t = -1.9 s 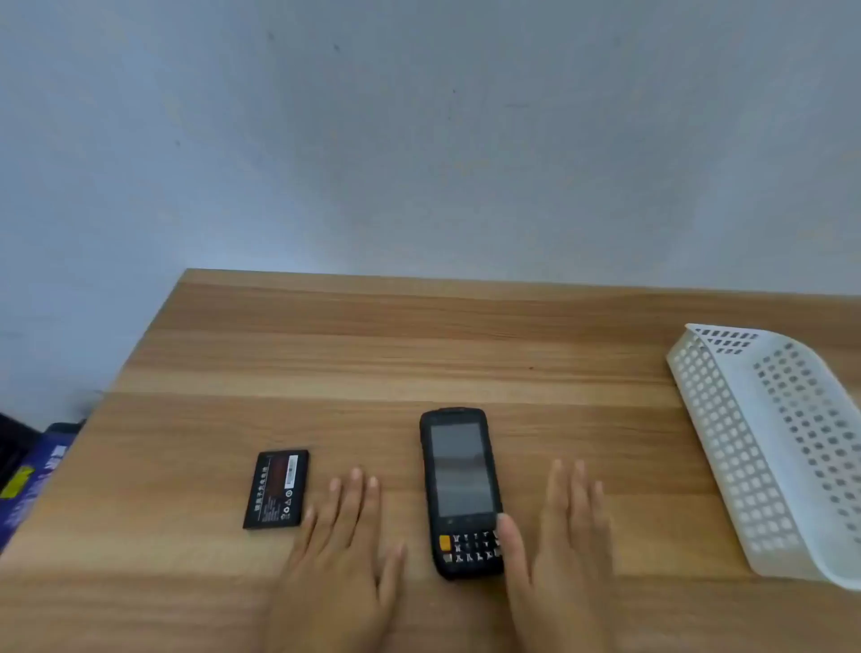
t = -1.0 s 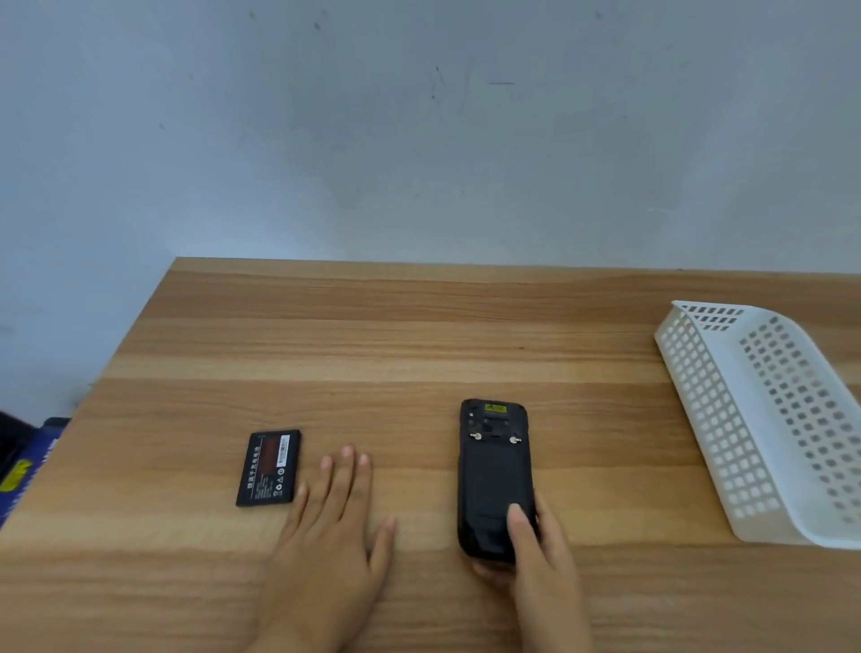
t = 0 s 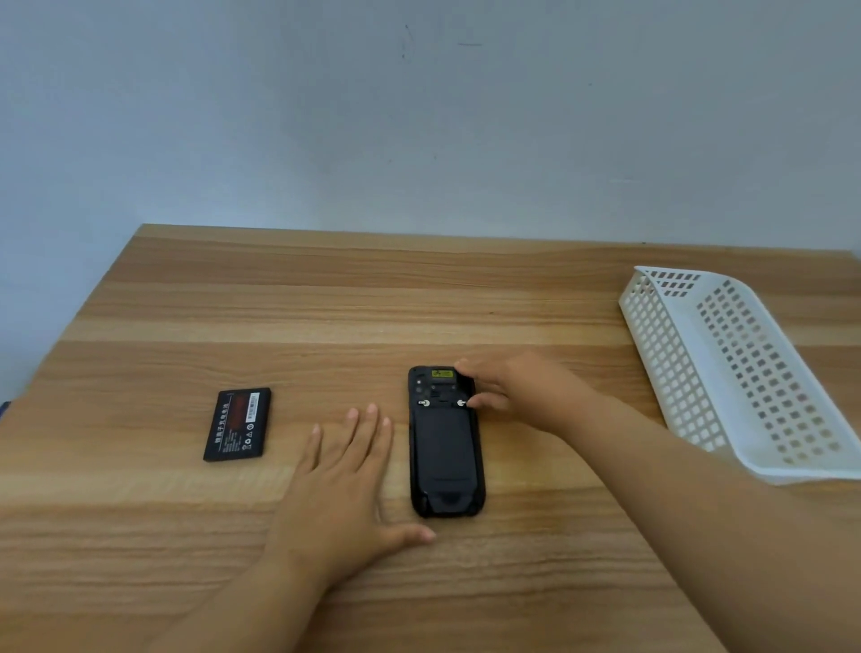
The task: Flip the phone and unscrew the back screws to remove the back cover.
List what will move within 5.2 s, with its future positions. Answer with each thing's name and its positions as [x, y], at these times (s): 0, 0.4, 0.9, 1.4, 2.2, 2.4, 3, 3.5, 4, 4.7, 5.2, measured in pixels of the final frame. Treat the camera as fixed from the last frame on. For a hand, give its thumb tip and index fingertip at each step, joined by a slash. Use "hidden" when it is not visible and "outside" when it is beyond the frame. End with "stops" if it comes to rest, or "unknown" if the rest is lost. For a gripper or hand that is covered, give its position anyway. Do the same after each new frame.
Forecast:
left hand: [435, 516]/[377, 435] [433, 509]/[396, 429] stops
right hand: [467, 396]/[451, 358] [461, 391]/[442, 357] [458, 388]/[448, 363] [452, 382]/[439, 359] [453, 383]/[449, 366] [433, 381]/[439, 361] [420, 395]/[442, 369] [421, 395]/[443, 373] [424, 391]/[444, 372] [428, 384]/[439, 378] [427, 375]/[435, 379]

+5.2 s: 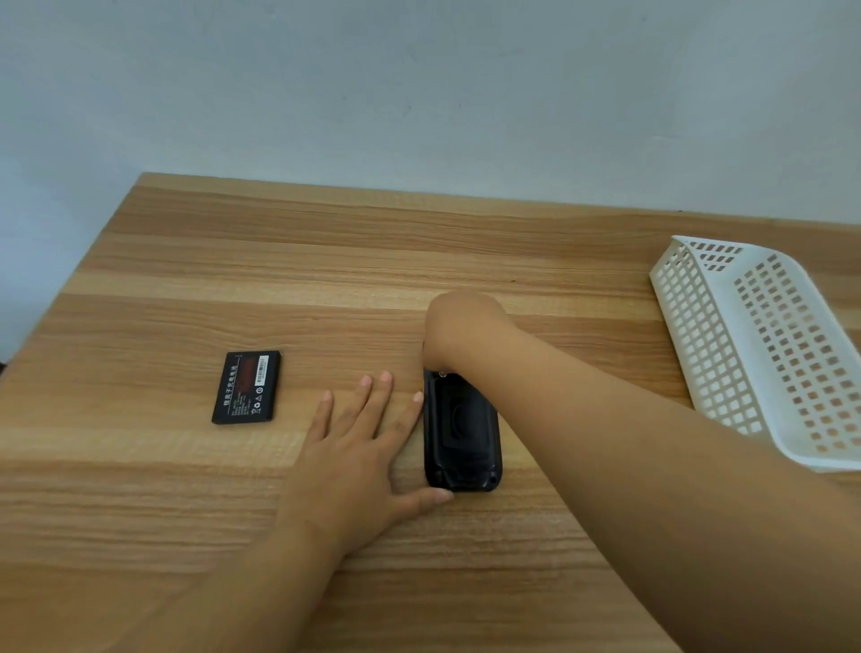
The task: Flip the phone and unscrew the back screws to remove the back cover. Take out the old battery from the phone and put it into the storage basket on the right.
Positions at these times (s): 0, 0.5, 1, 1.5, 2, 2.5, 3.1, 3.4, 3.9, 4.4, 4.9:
black phone back cover: [461, 423] [461, 423] [460, 421] [461, 423] [514, 386] [599, 479] [625, 460] stops
right hand: [444, 344]/[453, 349] [442, 343]/[454, 349] [455, 471]/[455, 359] [446, 421]/[454, 366] [535, 375]/[522, 355] [610, 516]/[597, 521] [467, 429]/[460, 384] [445, 449]/[433, 381] [450, 456]/[439, 391] [460, 454]/[451, 421] [455, 440]/[454, 417]

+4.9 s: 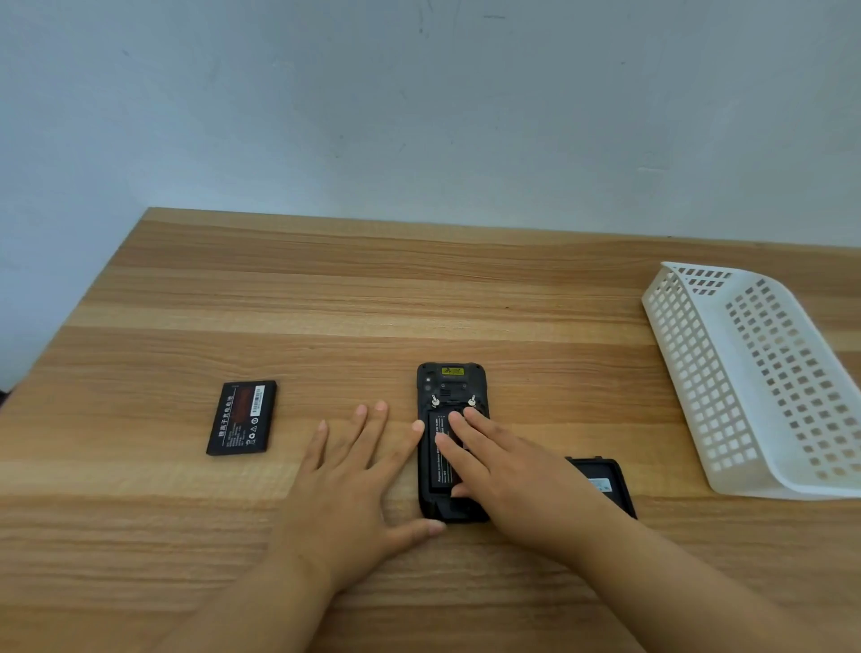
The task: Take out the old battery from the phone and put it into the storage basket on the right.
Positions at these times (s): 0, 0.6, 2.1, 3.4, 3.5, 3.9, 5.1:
black labeled battery: [449, 452] [455, 421] [732, 345] [712, 328] [712, 329] [712, 329] [706, 333]
right hand: [450, 469]/[449, 445] [462, 402]/[460, 403] [738, 345]/[734, 343] [731, 364]/[722, 364] [733, 365]/[723, 365] [730, 365]/[723, 365] [704, 331]/[721, 353]

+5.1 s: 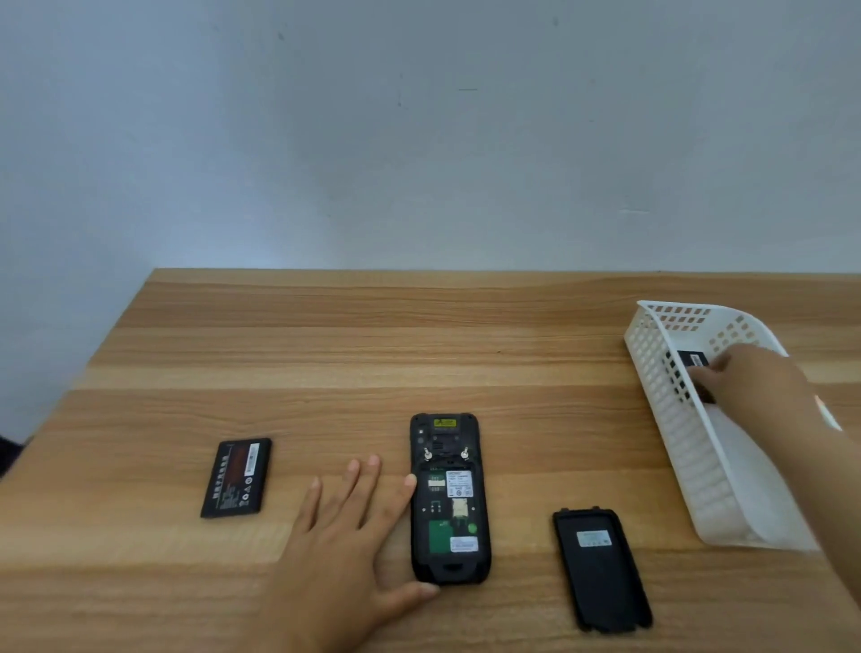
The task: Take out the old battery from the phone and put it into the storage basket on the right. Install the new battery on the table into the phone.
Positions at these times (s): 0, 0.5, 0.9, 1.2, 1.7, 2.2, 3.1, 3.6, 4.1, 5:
black labeled battery: [237, 477] [237, 477] [237, 477] [237, 477] [235, 478] [233, 476] [439, 451] [466, 526] [461, 514] [458, 516]
left hand: [436, 572]/[406, 475] [427, 599]/[410, 475] [306, 628]/[313, 554] [174, 636]/[209, 553] [160, 596]/[151, 508] [156, 591]/[152, 507] [287, 581]/[279, 467] [466, 610]/[405, 464] [454, 573]/[396, 494] [452, 568]/[398, 489]
right hand: [695, 370]/[714, 392] [719, 341]/[733, 367] [560, 294]/[567, 294] [334, 388]/[352, 363] [221, 533]/[247, 416] [224, 524]/[248, 415] [433, 507]/[454, 390] [466, 577]/[475, 455] [471, 533]/[482, 465] [451, 576]/[460, 451]

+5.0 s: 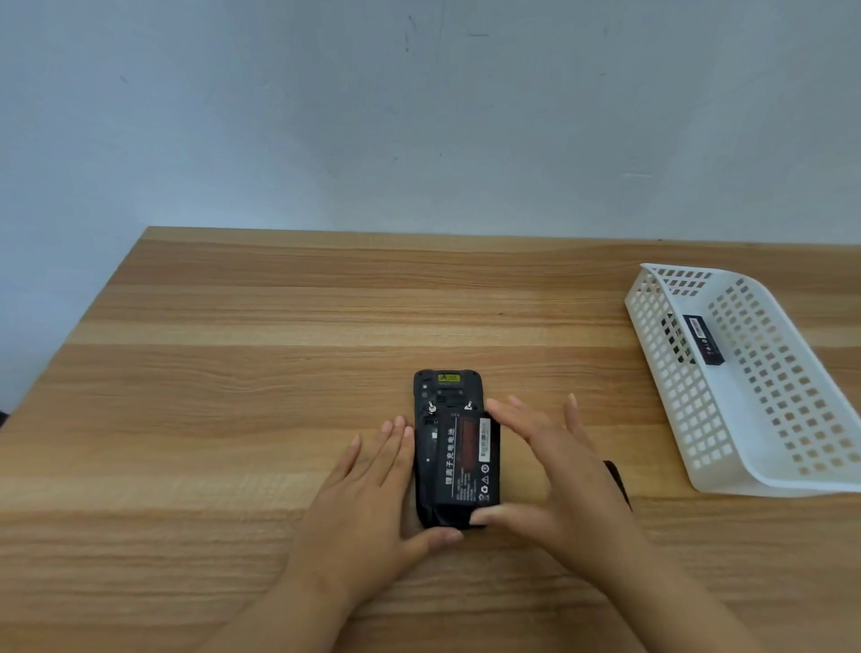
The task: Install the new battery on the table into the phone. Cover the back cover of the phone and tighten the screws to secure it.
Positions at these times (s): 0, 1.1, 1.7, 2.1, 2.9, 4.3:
black phone back cover: [618, 483] [618, 483] [618, 483] [618, 483] [618, 483] [580, 426]
black labeled battery: [468, 459] [448, 452] [449, 447] [448, 447] [448, 446] [452, 469]
right hand: [461, 514]/[469, 398] [451, 494]/[457, 400] [453, 493]/[455, 405] [456, 486]/[450, 425] [461, 457]/[452, 425] [558, 418]/[621, 356]

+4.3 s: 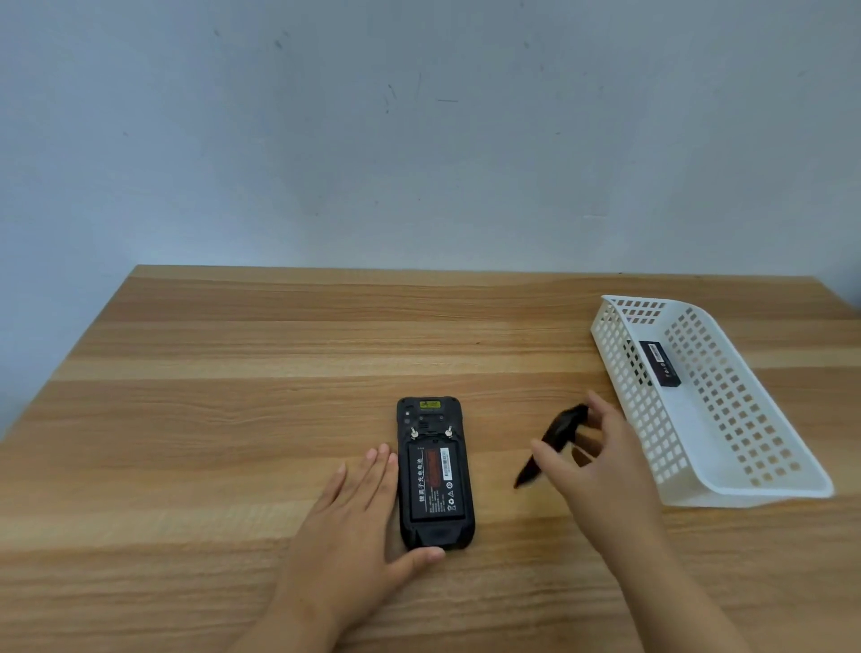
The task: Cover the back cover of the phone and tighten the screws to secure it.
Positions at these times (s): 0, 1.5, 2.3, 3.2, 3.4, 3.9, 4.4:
black phone back cover: [552, 446] [508, 376] [485, 407] [439, 444] [436, 453] [436, 469] [436, 468]
right hand: [530, 438]/[584, 379] [470, 439]/[537, 364] [497, 410]/[489, 407] [441, 469]/[450, 383] [436, 486]/[443, 397] [444, 485]/[443, 411] [446, 482]/[439, 420]

